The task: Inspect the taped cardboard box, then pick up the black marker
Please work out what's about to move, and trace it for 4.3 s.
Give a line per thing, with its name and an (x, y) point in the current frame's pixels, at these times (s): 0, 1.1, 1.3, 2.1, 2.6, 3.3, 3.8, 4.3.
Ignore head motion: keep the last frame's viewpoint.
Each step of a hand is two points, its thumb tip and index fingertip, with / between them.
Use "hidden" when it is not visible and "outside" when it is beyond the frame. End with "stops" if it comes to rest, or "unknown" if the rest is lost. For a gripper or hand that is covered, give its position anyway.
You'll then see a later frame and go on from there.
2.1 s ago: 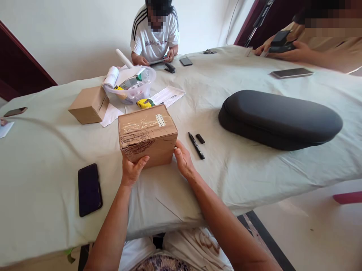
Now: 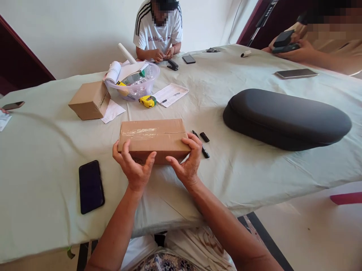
taped cardboard box with black scribbles: (153, 141) (147, 140) (151, 138) (157, 136) (156, 132) (156, 125) (162, 127) (159, 127)
left hand: (155, 152)/(129, 140) (133, 146)/(128, 135) (146, 150)/(140, 136) (160, 162)/(154, 146) (144, 153)/(147, 142) (143, 154)/(144, 151) (162, 155)/(144, 142) (152, 152)/(142, 143)
right hand: (166, 156)/(182, 140) (177, 154)/(174, 146) (168, 160)/(168, 150) (184, 141)/(187, 134) (178, 143)/(176, 141) (169, 152)/(170, 153) (165, 152)/(180, 148) (175, 151)/(176, 149)

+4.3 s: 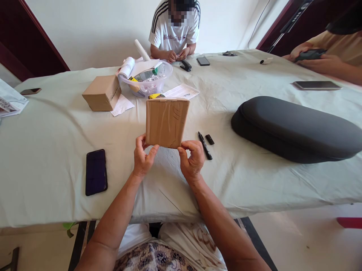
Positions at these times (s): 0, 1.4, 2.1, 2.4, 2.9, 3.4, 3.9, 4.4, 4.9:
taped cardboard box with black scribbles: (167, 123) (168, 123) (160, 128) (162, 131) (167, 132) (170, 131) (171, 130) (165, 132) (158, 129)
right hand: (180, 147)/(181, 146) (172, 143)/(172, 142) (192, 136)/(189, 138) (195, 135)/(192, 139) (201, 134)/(196, 138) (205, 133)/(199, 138) (208, 134)/(200, 139) (198, 135)/(194, 132) (187, 139)/(188, 126)

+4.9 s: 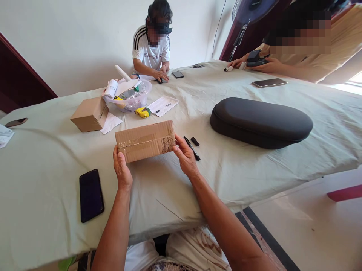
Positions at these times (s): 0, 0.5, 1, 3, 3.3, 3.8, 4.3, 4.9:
taped cardboard box with black scribbles: (145, 141) (149, 139) (153, 139) (148, 142) (146, 138) (144, 134) (138, 132) (150, 127)
left hand: (119, 153)/(119, 143) (126, 152)/(123, 141) (140, 156)/(125, 143) (127, 159)/(122, 149) (127, 156)/(122, 146) (121, 155)/(111, 143) (136, 153)/(119, 142) (155, 161)/(130, 139)
right hand: (173, 146)/(172, 134) (176, 146)/(176, 133) (181, 144)/(182, 133) (183, 146)/(179, 139) (183, 144)/(179, 140) (176, 144)/(174, 144) (168, 149)/(169, 147) (173, 145)/(174, 148)

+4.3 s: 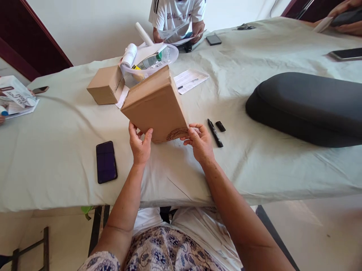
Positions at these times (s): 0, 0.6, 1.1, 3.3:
taped cardboard box with black scribbles: (157, 106) (171, 101) (171, 98) (167, 108)
left hand: (153, 129)/(135, 115) (171, 140)/(147, 113) (164, 136)/(146, 113) (165, 134)/(137, 116)
right hand: (188, 128)/(189, 127) (196, 124)/(195, 128) (182, 131)/(193, 127) (171, 133)/(168, 144)

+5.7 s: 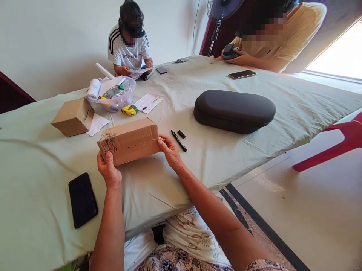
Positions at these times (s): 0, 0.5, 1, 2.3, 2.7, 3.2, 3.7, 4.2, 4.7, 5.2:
taped cardboard box with black scribbles: (130, 142) (138, 134) (139, 141) (133, 141) (130, 141) (131, 139) (134, 137) (135, 137) (134, 139) (135, 141)
left hand: (110, 152)/(108, 148) (119, 154)/(115, 144) (121, 154)/(114, 149) (121, 152)/(108, 149) (117, 152)/(106, 149) (116, 151)/(105, 148) (122, 152)/(110, 150) (141, 154)/(112, 146) (130, 152)/(102, 148) (127, 151)/(109, 148)
right hand: (159, 140)/(155, 136) (166, 138)/(165, 134) (160, 141)/(166, 137) (162, 139)/(160, 138) (160, 146)/(156, 143) (161, 142)/(160, 143) (166, 139)/(166, 141) (146, 151)/(162, 132) (158, 142)/(161, 136) (160, 141)/(161, 139)

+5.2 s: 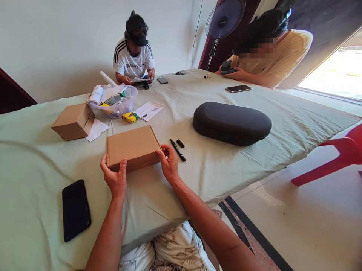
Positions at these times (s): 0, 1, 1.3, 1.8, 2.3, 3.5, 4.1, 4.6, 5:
left hand: (125, 158)/(106, 155) (121, 159)/(105, 157) (121, 159)/(108, 156) (120, 161)/(103, 157) (139, 162)/(108, 153) (126, 161)/(101, 153) stops
right hand: (158, 149)/(159, 147) (155, 158)/(155, 149) (156, 157)/(154, 148) (159, 152)/(164, 143) (143, 161)/(157, 144) (161, 149)/(160, 146) (156, 154)/(156, 146) (155, 157)/(155, 147) (153, 156)/(155, 147)

